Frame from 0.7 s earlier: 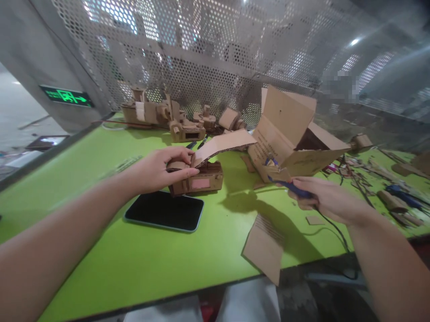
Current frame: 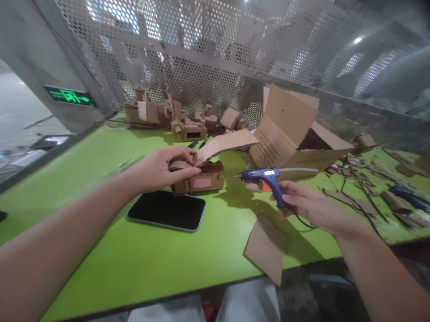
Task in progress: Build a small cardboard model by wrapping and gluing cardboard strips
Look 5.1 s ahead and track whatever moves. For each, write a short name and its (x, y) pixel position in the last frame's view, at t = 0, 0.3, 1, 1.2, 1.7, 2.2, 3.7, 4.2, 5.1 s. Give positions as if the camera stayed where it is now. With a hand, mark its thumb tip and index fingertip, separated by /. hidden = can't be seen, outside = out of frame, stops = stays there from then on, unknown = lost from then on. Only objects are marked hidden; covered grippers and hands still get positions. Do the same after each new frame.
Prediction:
small cardboard model: (199, 179) (199, 179) (199, 179) (199, 179) (199, 180) hidden (208, 169) (210, 172) (209, 175)
long cardboard strip: (226, 142) (226, 143) (226, 143) (226, 142) (226, 144) hidden (224, 148) (224, 153) (228, 153)
blue hot glue gun: (267, 179) (264, 180) (266, 189) (266, 188) (261, 189) (257, 184) (242, 163) (255, 164) (240, 197)
right hand: (279, 194)/(272, 190) (270, 187)/(270, 196) (257, 203)/(274, 202) (258, 201)/(275, 203) (261, 196)/(269, 198) (256, 189)/(260, 189) (246, 175)/(250, 193) (260, 178)/(251, 184) (252, 219)/(247, 195)

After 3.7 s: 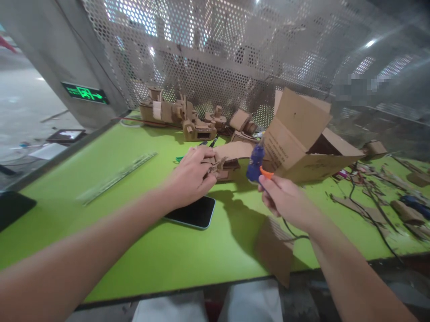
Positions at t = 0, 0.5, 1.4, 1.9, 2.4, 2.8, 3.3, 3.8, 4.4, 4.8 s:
long cardboard strip: (235, 149) (235, 155) (238, 155) (238, 154) (239, 155) (239, 155) (225, 156) (228, 159) (236, 154) (246, 137)
blue hot glue gun: (256, 165) (271, 167) (254, 198) (278, 191) (283, 196) (300, 197) stops
left hand: (215, 173)/(214, 178) (219, 182)/(217, 185) (213, 189)/(212, 189) (212, 189)/(211, 188) (215, 188)/(212, 189) (216, 190)/(214, 189) (218, 195)/(207, 190) (214, 175)/(215, 164) stops
right hand: (256, 177)/(259, 195) (271, 180)/(261, 186) (261, 220)/(256, 196) (285, 209)/(280, 199) (291, 202)/(292, 206) (238, 193)/(234, 178) (217, 139)/(214, 133) (244, 160)/(235, 159) (245, 163)/(251, 140) (253, 154)/(282, 115)

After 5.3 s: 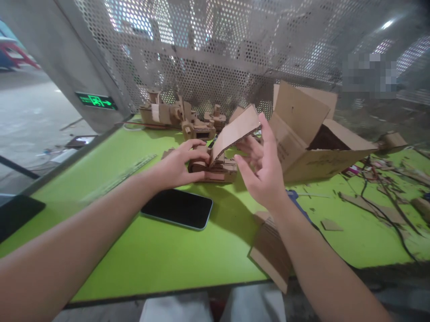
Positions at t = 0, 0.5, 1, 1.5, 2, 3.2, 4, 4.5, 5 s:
long cardboard strip: (235, 131) (240, 136) (229, 159) (227, 158) (223, 157) (227, 159) (228, 159) (234, 153) (240, 146)
right hand: (239, 158)/(260, 115) (250, 152)/(257, 128) (248, 169)/(244, 168) (244, 170)/(234, 159) (233, 168)/(226, 156) (242, 177)/(235, 149) (238, 178)/(232, 156) (243, 166)/(245, 147) (248, 147)/(275, 127)

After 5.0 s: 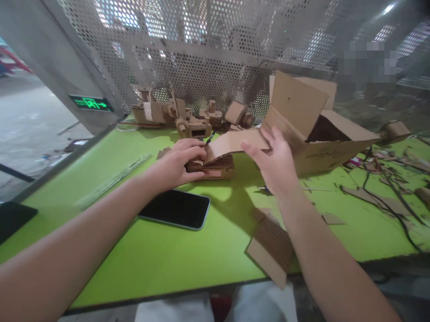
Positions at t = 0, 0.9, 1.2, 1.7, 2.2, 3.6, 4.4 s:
right hand: (243, 142)/(272, 120) (229, 160)/(229, 149) (227, 166)/(223, 153) (228, 168)/(223, 152) (231, 170)/(224, 152) (222, 177)/(206, 167) (227, 169)/(221, 161)

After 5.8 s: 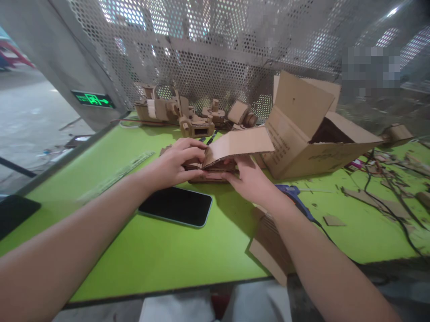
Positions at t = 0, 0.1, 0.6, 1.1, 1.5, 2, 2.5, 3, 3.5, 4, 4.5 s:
long cardboard strip: (239, 143) (240, 148) (238, 151) (238, 152) (238, 151) (239, 148) (239, 147) (239, 150) (240, 157) (237, 148) (225, 156)
left hand: (205, 172)/(205, 162) (205, 171)/(205, 162) (206, 172)/(205, 162) (207, 170)/(207, 161) (207, 169)/(208, 160) (207, 166)/(206, 163) (205, 167)/(204, 165) (206, 168)/(201, 166) stops

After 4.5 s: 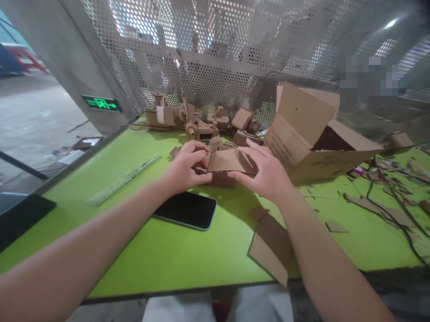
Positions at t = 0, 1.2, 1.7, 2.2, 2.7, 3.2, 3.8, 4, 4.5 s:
long cardboard strip: (230, 161) (227, 165) (225, 162) (225, 162) (225, 161) (225, 160) (223, 164) (221, 165) (227, 167)
right hand: (229, 176)/(236, 151) (224, 178)/(235, 152) (232, 175)/(236, 161) (237, 173)/(237, 167) (237, 172)/(238, 177) (237, 171)/(240, 179) (233, 173)/(233, 155) (235, 172)/(227, 159) (237, 179)/(235, 159)

